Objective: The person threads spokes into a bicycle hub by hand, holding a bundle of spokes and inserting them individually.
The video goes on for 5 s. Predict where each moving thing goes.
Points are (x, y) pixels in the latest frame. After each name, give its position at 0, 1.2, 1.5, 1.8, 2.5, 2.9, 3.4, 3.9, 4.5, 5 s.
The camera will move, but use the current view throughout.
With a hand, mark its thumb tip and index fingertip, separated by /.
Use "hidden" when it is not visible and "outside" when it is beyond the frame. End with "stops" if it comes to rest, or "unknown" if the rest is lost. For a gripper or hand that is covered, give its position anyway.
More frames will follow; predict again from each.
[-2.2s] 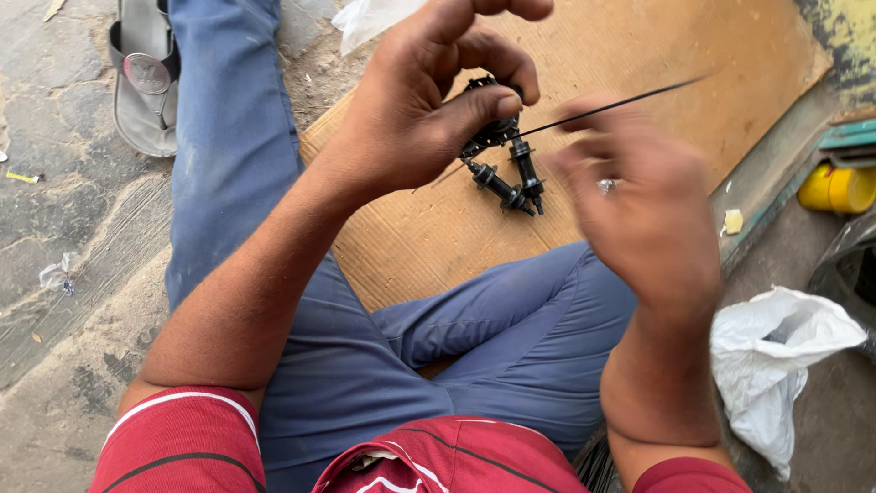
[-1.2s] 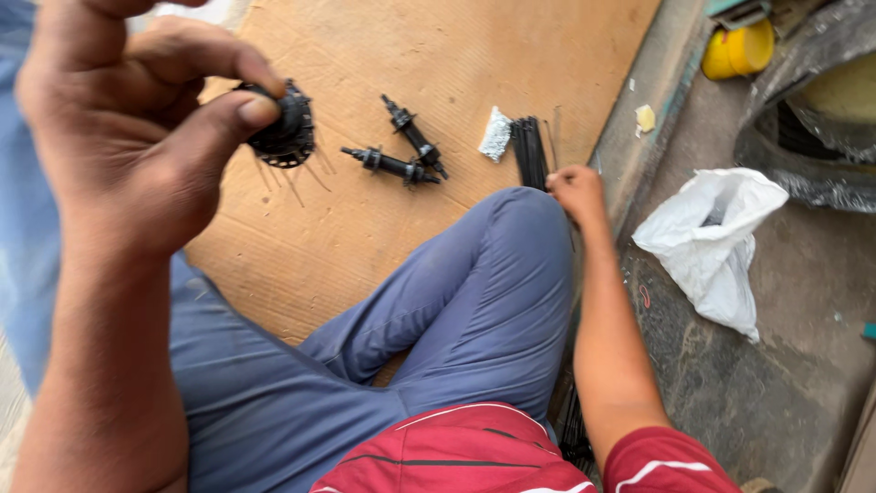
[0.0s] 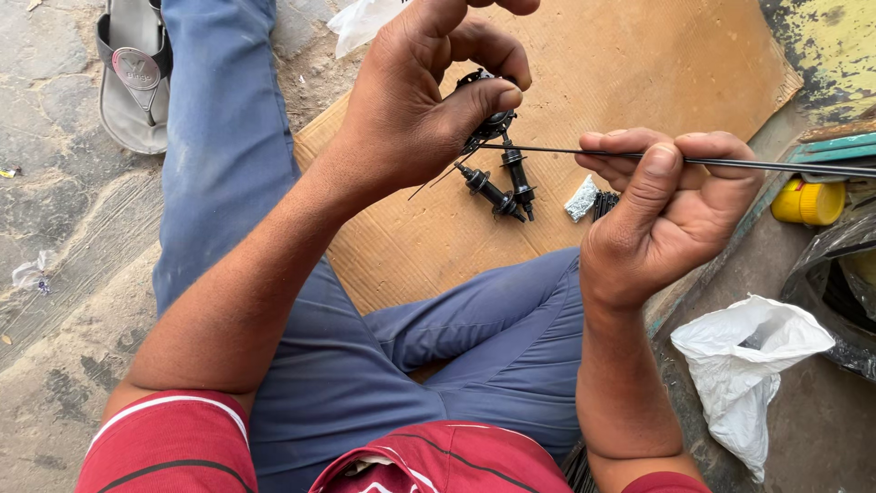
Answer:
black bicycle hub with threaded spokes: (486, 110) (480, 115) (479, 110) (481, 114) (481, 117) (508, 113) (517, 109) (475, 112) stops
pair of black spokes: (677, 160) (614, 123) (631, 174) (659, 181) (623, 130) hidden hidden hidden hidden hidden
pair of black spokes: hidden hidden hidden hidden hidden hidden hidden (667, 178) (630, 161) (683, 165)
left hand: (506, 97)/(513, 13) (506, 99)/(514, 30) (505, 94)/(511, 20) (508, 100)/(511, 27) (508, 106)/(514, 34) (528, 79)/(519, 57) (529, 73)/(521, 21) (502, 97)/(491, 45) (511, 107)/(508, 24) (521, 101)/(505, 44)
right hand: (664, 143)/(673, 148) (557, 125)/(559, 102) (570, 157)/(598, 124) (677, 158)/(694, 159) (584, 136)/(593, 121) (634, 213)/(651, 214) (617, 242)/(616, 248) (727, 165)/(739, 155) (667, 135)/(683, 140) (665, 172)/(661, 171)

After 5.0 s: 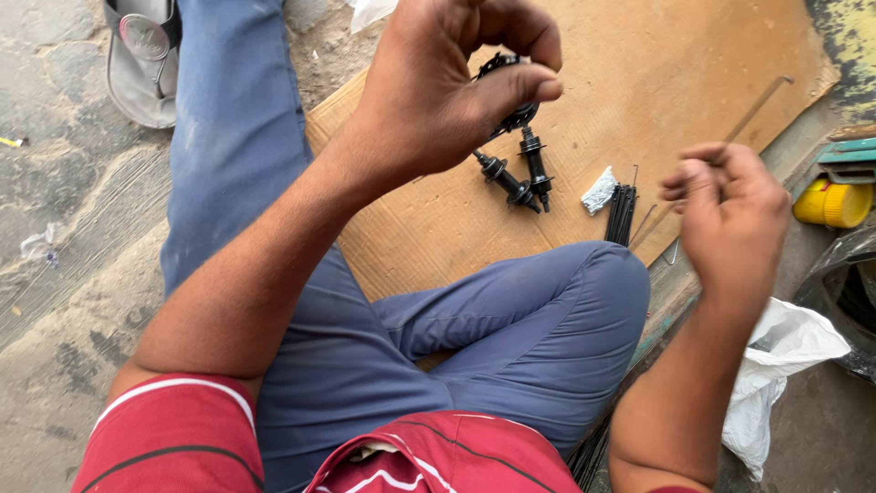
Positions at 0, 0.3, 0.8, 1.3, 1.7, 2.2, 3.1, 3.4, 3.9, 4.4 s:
black bicycle hub with threaded spokes: (506, 93) (498, 83) (509, 90) (502, 88) (489, 95) (476, 66) outside (574, 17) (549, 147) (509, 70)
pair of black spokes: (714, 157) (653, 247) hidden hidden hidden hidden hidden hidden hidden hidden
left hand: (561, 78)/(552, 12) (543, 73)/(529, 50) (550, 64)/(532, 54) (532, 59)/(515, 56) (521, 47)/(498, 59) outside/(472, 3) (566, 177)/(598, 155) outside outside outside
right hand: (695, 164)/(689, 162) (650, 247)/(646, 262) (587, 174)/(592, 155) (443, 133)/(487, 81) (447, 130)/(493, 80) (471, 157)/(475, 157) (597, 134)/(584, 145) (576, 160)/(564, 162) (485, 182)/(491, 175) (488, 188)/(498, 160)

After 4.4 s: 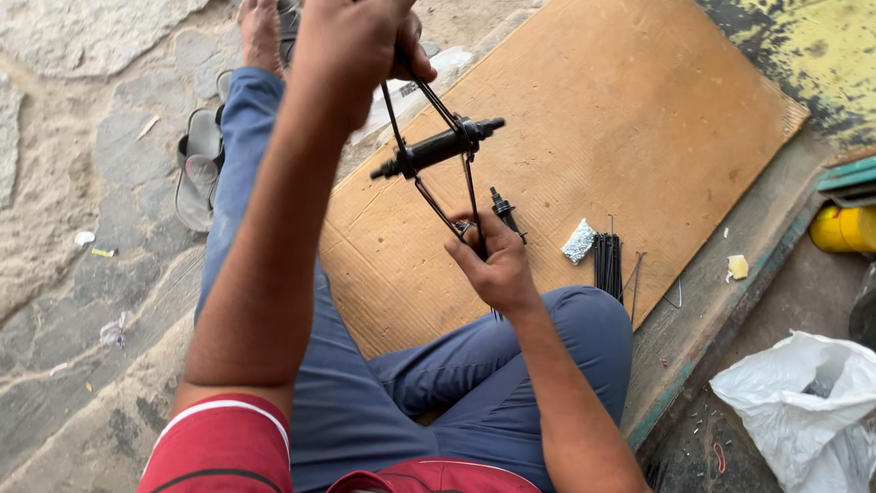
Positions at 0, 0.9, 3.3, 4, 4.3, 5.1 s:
black bicycle hub with threaded spokes: (438, 148) (379, 191) hidden hidden (395, 189) (397, 189)
small bunch of black spokes: hidden hidden (617, 232) (510, 198) (510, 190) (484, 148)
left hand: outside/(408, 22) (341, 42)/(344, 71) unknown
right hand: (450, 244)/(456, 220) (397, 278)/(396, 275) (669, 216)/(675, 207) (510, 181)/(543, 185) (494, 179)/(516, 182) (466, 132)/(474, 144)

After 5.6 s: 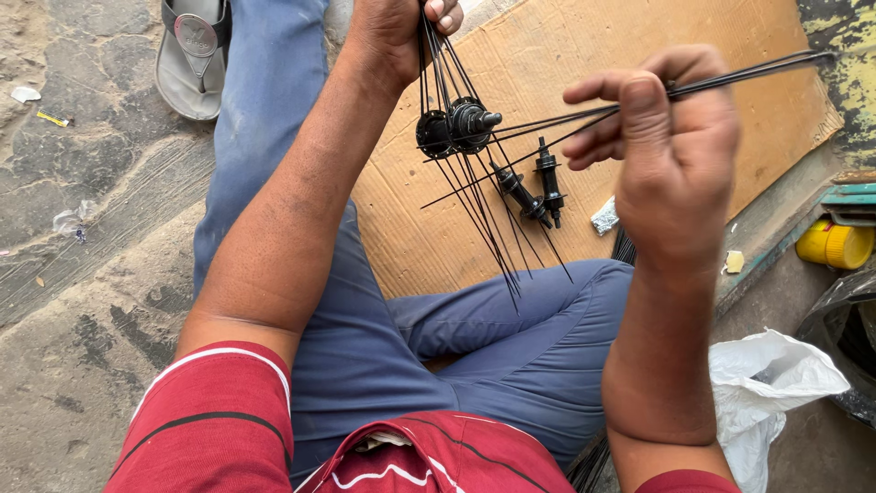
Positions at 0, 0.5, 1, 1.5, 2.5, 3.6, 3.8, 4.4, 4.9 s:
black bicycle hub with threaded spokes: (456, 129) (457, 126) (459, 131) (466, 119) (616, 125) (523, 176) (512, 165) (512, 144) (509, 144)
small bunch of black spokes: (650, 97) (650, 90) (643, 77) (599, 76) (790, 96) (511, 134) (567, 97) outside outside
left hand: outside outside outside outside outside outside/(522, 32) outside/(512, 20) outside outside
right hand: (639, 83)/(638, 82) (644, 67)/(661, 68) (591, 81)/(597, 88) (579, 80)/(582, 67) (742, 103)/(744, 104) (548, 107)/(532, 118) (600, 64)/(584, 76) outside outside

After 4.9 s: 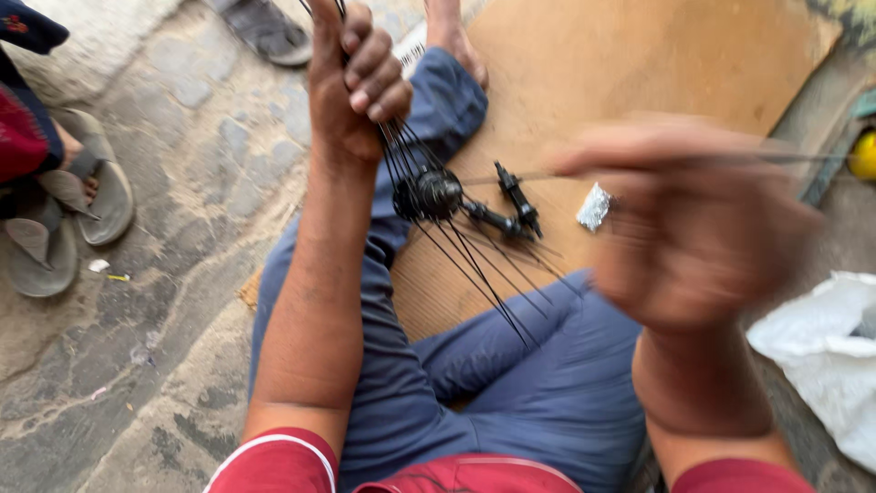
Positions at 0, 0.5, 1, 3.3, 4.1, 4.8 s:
black bicycle hub with threaded spokes: (428, 194) (392, 198) (388, 190) (354, 201) (386, 199) (385, 208)
left hand: (305, 9)/(345, 50) (286, 34)/(298, 74) (263, 8)/(292, 43) (292, 61)/(284, 89) (259, 46)/(291, 77) (288, 68)/(292, 101)
right hand: (623, 160)/(618, 142) (470, 245)/(463, 236) (477, 217)/(481, 207) (616, 253)/(632, 264) (623, 233)/(631, 241) (749, 209)/(729, 204)

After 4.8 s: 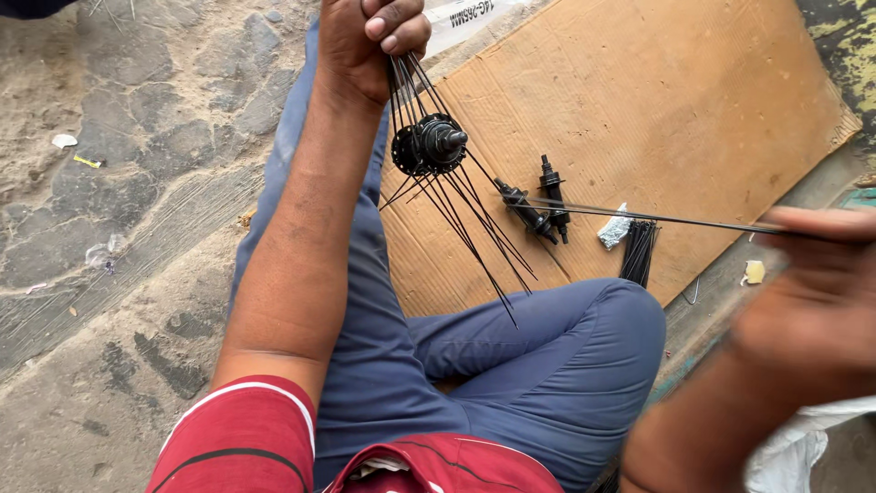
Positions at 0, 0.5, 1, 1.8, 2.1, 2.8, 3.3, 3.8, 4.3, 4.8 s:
black bicycle hub with threaded spokes: (428, 145) (427, 146) (464, 134) (443, 140) (391, 130) (408, 135) (425, 145) stops
few black spokes: (691, 222) (649, 163) hidden hidden hidden hidden hidden hidden hidden hidden
small bunch of black spokes: hidden hidden hidden hidden (641, 242) (646, 210) (660, 131) stops
left hand: outside outside outside/(377, 3) outside/(349, 11) outside outside outside outside outside outside
right hand: (819, 230)/(795, 221) (750, 147)/(720, 124) (738, 176)/(716, 161) (714, 171)/(716, 166) (632, 250)/(654, 258) (738, 229)/(725, 228) (781, 126)/(756, 112) (723, 144)/(724, 121) (592, 121)/(580, 108) (719, 108)/(736, 112)

